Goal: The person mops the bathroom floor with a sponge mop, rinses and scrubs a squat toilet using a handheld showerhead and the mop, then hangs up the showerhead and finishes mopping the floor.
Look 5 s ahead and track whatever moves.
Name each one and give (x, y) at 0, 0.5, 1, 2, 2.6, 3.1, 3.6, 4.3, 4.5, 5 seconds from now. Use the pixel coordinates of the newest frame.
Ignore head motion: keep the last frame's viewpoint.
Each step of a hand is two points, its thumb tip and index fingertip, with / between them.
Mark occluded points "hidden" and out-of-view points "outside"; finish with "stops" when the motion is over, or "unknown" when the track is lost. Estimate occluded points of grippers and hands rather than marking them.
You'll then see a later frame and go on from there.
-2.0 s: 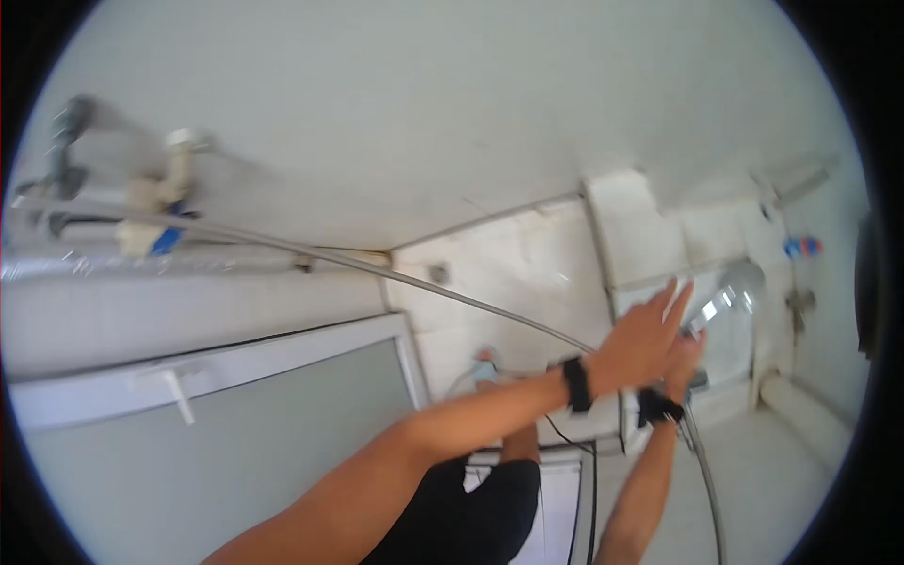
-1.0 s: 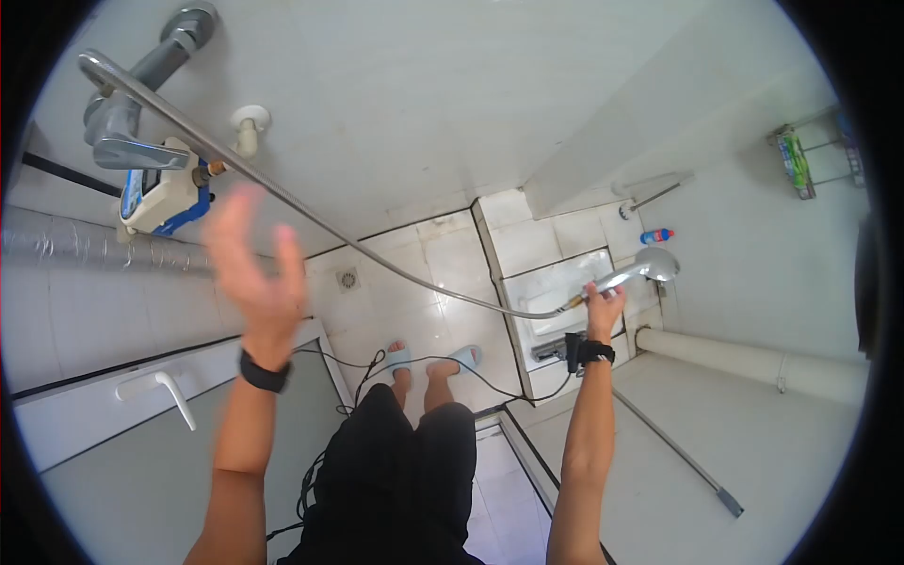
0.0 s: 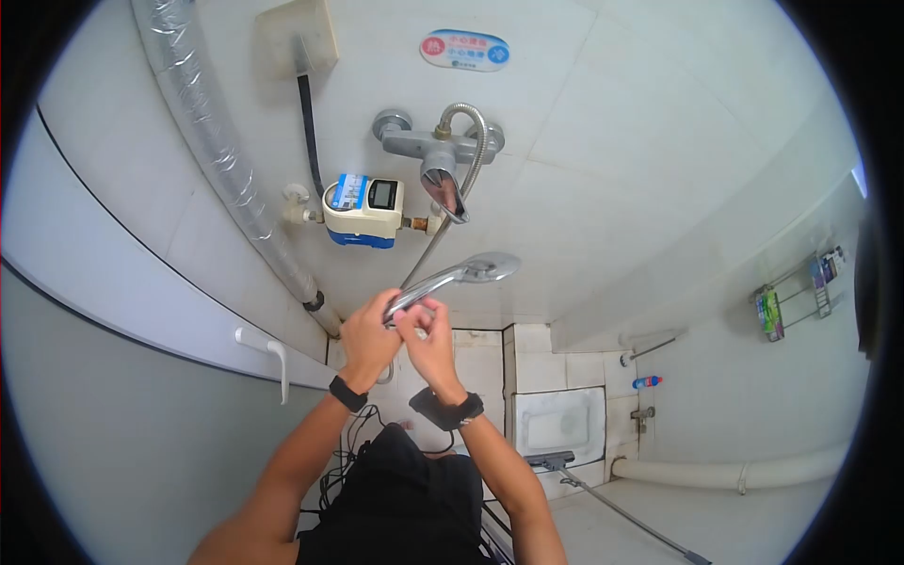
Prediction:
chrome handheld showerhead: (452, 275) (375, 258) (373, 195) (388, 190) (384, 190) (380, 189) (380, 189) (380, 189) (373, 188) (369, 212)
left hand: (413, 312)/(399, 291) (336, 296)/(318, 286) (335, 213)/(321, 196) (362, 198)/(363, 180) (369, 226)/(369, 198) (387, 282)/(391, 258) (397, 242)/(391, 199) (403, 216)/(399, 178) (428, 215)/(431, 193) (400, 228)/(414, 208)
right hand: (401, 316)/(418, 303) (492, 414)/(491, 411) (515, 440)/(516, 437) (508, 446)/(507, 445) (497, 446)/(497, 444) (489, 452)/(490, 450) (483, 456)/(484, 454) (482, 455)/(482, 453) (481, 435)/(483, 431) (468, 404)/(471, 395)

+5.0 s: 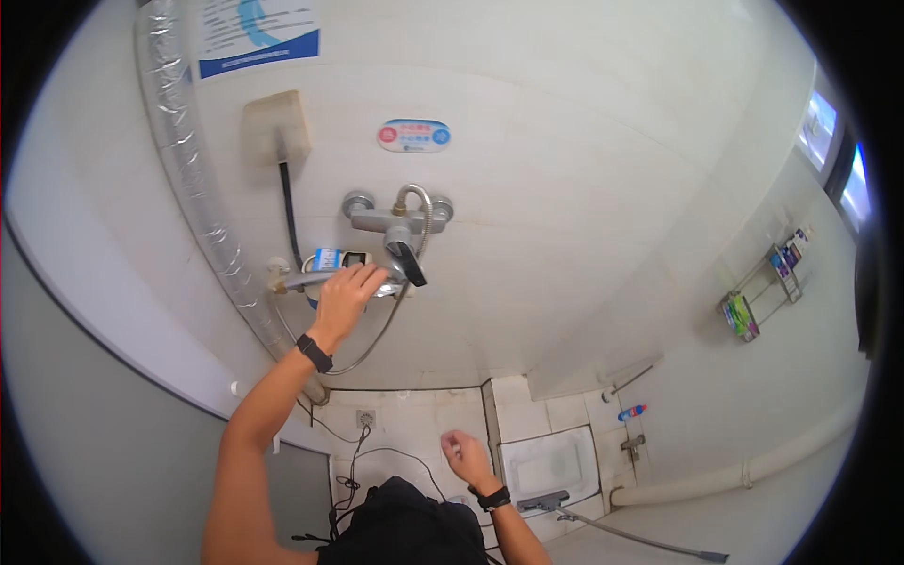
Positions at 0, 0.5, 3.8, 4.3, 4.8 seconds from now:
chrome handheld showerhead: (345, 278) (340, 314) hidden hidden hidden
left hand: (371, 290)/(382, 272) (343, 332)/(345, 298) (321, 417)/(287, 386) unknown
right hand: (445, 442)/(447, 435) (367, 318)/(340, 289) unknown

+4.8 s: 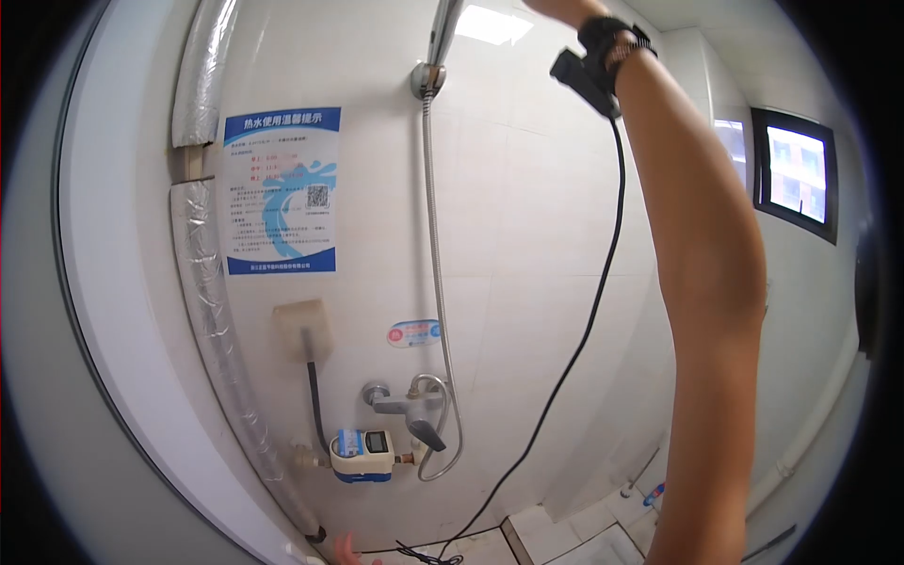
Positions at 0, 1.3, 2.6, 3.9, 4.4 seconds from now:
gray sponge mop with metal handle: (756, 551) (756, 551) (693, 553) outside outside
left hand: (379, 563)/(347, 541) (580, 561)/(581, 548) outside outside outside

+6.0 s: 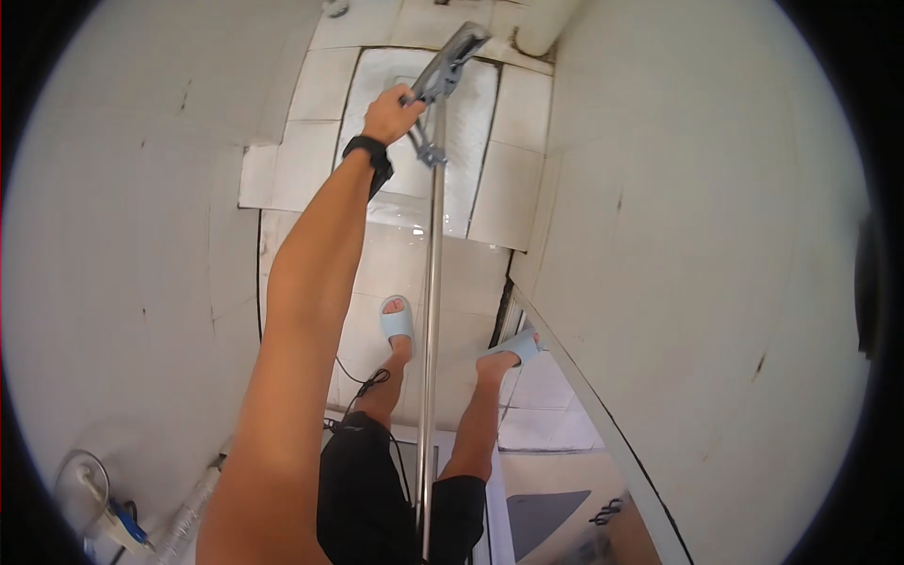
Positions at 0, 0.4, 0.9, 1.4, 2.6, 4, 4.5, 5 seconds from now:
gray sponge mop with metal handle: hidden (427, 274) (428, 253) (429, 226) (433, 253) (507, 223) (508, 213) (513, 280)

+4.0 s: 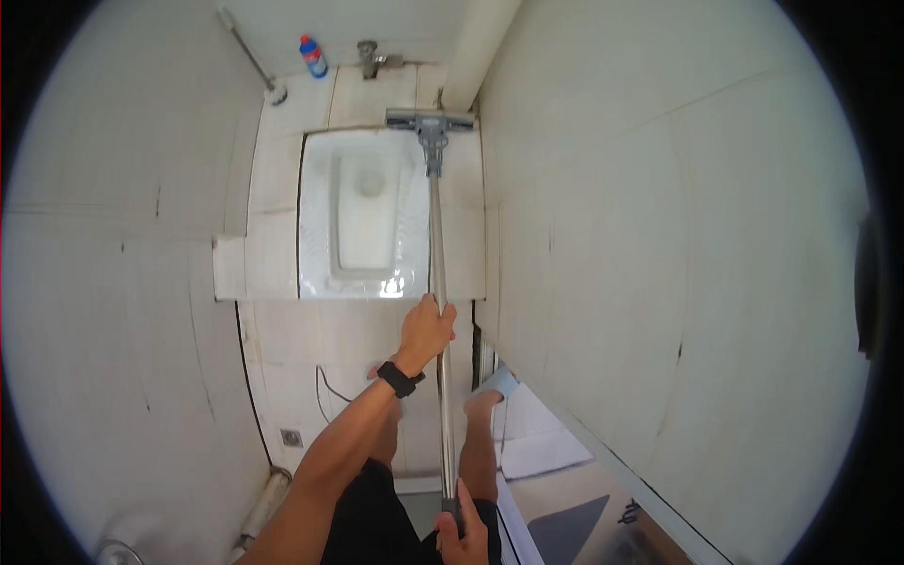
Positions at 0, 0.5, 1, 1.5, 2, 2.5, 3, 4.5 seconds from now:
gray sponge mop with metal handle: (442, 304) (444, 291) (458, 348) (478, 423) (489, 453) (490, 475) (479, 372) (466, 308)
left hand: (451, 306)/(438, 313) (454, 288)/(437, 297) (469, 363)/(446, 367) (491, 440)/(467, 446) (504, 472)/(477, 476) (506, 503)/(483, 504) (501, 413)/(475, 422) (494, 345)/(472, 359)
right hand: (442, 518)/(454, 489) (445, 475)/(457, 455) (467, 564)/(476, 539) outside outside outside outside outside

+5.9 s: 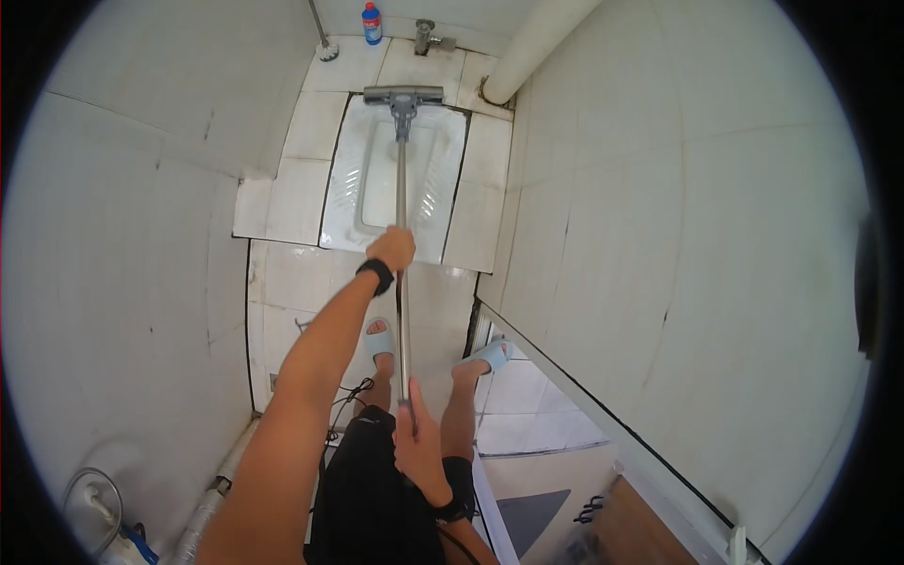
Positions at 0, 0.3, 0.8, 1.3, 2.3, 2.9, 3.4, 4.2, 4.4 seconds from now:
gray sponge mop with metal handle: (401, 247) (409, 306) (378, 298) (365, 334) (317, 382) (386, 448) (326, 403) (431, 476) (437, 486)
left hand: (410, 232)/(396, 240) (418, 308)/(402, 316) (388, 297)/(375, 304) (376, 336)/(371, 343) (337, 377)/(336, 380) (411, 470)/(405, 473) (352, 392)/(347, 396) (450, 493)/(444, 490) (454, 513)/(448, 509)
right hand: (402, 412)/(416, 381) (416, 496)/(428, 468) (399, 478)/(408, 454) (403, 514)/(412, 488) (393, 529)/(395, 509) outside (389, 552)/(393, 533) outside outside

